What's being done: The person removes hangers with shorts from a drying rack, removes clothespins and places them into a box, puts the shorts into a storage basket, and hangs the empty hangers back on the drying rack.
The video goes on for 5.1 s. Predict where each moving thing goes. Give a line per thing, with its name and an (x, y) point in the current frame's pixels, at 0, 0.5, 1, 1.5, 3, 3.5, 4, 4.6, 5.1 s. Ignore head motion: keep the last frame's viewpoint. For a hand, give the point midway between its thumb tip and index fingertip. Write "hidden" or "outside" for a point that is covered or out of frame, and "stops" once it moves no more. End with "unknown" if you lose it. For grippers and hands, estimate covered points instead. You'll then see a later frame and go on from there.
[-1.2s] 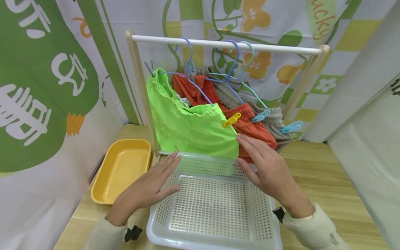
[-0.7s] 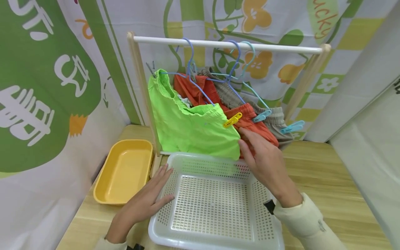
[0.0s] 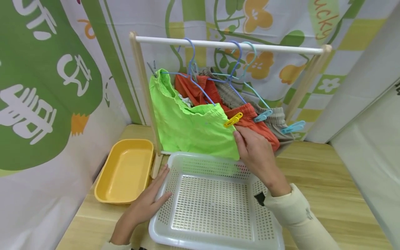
neon green shorts: (191, 128) (192, 127) (192, 125) (199, 119) (230, 145) (230, 157) (229, 167) (225, 181) (223, 185)
light blue wire hanger: (191, 77) (189, 79) (188, 76) (206, 56) (261, 82) (254, 99) (247, 114) (240, 134) (240, 138)
yellow clothespin: (234, 119) (236, 116) (242, 110) (268, 103) (329, 134) (321, 144) (313, 152) (299, 161) (296, 165)
gray clothespin: (153, 68) (149, 74) (147, 65) (145, 53) (163, 77) (165, 97) (166, 116) (168, 134) (172, 137)
left hand: (172, 179) (171, 178) (171, 178) (170, 178) (170, 178) (169, 177) (171, 184) (171, 186) (166, 185)
right hand: (235, 131) (238, 128) (245, 122) (266, 117) (327, 149) unknown

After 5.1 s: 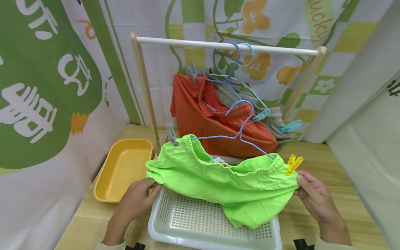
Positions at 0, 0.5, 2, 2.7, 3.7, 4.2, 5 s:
neon green shorts: (222, 184) (223, 187) (219, 200) stops
light blue wire hanger: (239, 138) (236, 142) (220, 160) stops
yellow clothespin: (294, 164) (291, 166) (274, 175) (274, 178) stops
gray clothespin: (172, 136) (169, 142) (171, 165) (170, 165) (162, 165) (141, 164) hidden
left hand: (165, 184) (157, 163) (169, 173) (172, 163) (160, 166) (142, 164) (143, 172)
right hand: (295, 173) (293, 176) (277, 184) stops

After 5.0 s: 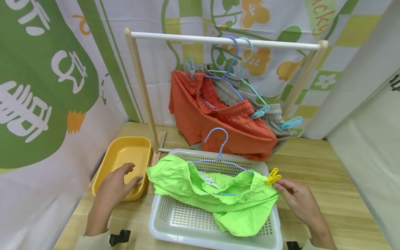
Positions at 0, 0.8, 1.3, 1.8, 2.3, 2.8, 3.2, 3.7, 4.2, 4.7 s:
neon green shorts: (216, 197) (230, 203) (230, 213) (233, 210) (233, 210) (233, 210) (233, 209) (231, 210) (217, 199) (216, 197)
yellow clothespin: (273, 177) (273, 177) (273, 177) (276, 180) (277, 178) (277, 176) (276, 175) (257, 178) (208, 162) (140, 158)
left hand: (141, 170) (228, 193) (274, 186) (285, 175) (280, 181) (276, 177) (279, 176) (267, 179) (216, 161) (148, 158)

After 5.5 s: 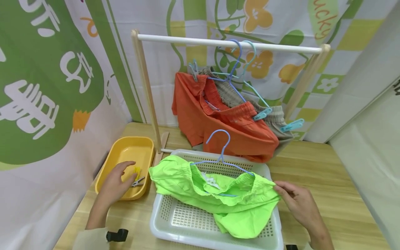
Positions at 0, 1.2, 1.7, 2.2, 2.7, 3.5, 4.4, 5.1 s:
neon green shorts: (217, 198) (219, 198) (218, 198) (219, 199) (218, 197) (216, 194) (213, 192) (208, 200)
light blue wire hanger: (220, 162) (221, 162) (221, 161) (220, 164) (218, 164) (202, 156) (193, 142) (213, 163)
left hand: (141, 168) (171, 171) (170, 169) (175, 171) (171, 169) (158, 164) (158, 161) (169, 167)

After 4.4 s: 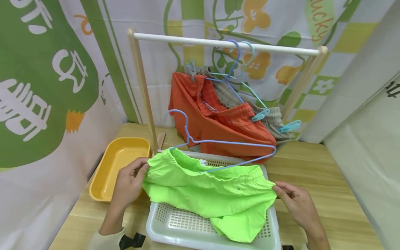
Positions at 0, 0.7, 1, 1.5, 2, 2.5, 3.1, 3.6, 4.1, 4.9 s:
neon green shorts: (211, 193) (206, 201) (206, 201) (208, 202) (208, 202) (207, 202) (205, 202) (206, 202) (207, 202) (209, 204)
light blue wire hanger: (191, 143) (211, 164) (215, 166) (222, 169) (231, 169) (249, 164) (268, 151) (246, 137) (237, 128) (239, 120)
left hand: (155, 163) (166, 169) (169, 170) (176, 173) (174, 175) (167, 178) (164, 179) (186, 196) (199, 214) (175, 194)
right hand: (275, 185) (272, 188) (276, 188) (274, 189) (287, 188) (308, 187) (323, 185) (298, 177) (288, 173) (290, 170)

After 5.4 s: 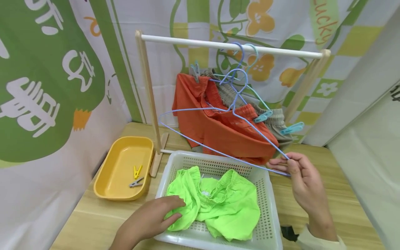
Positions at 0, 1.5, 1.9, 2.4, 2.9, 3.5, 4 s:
light blue wire hanger: (231, 111) (204, 69) (197, 81) (196, 77) stops
left hand: (187, 209) (169, 179) (170, 179) unknown
right hand: (286, 159) (258, 118) (249, 124) (262, 132) (269, 129) (259, 130) (266, 127)

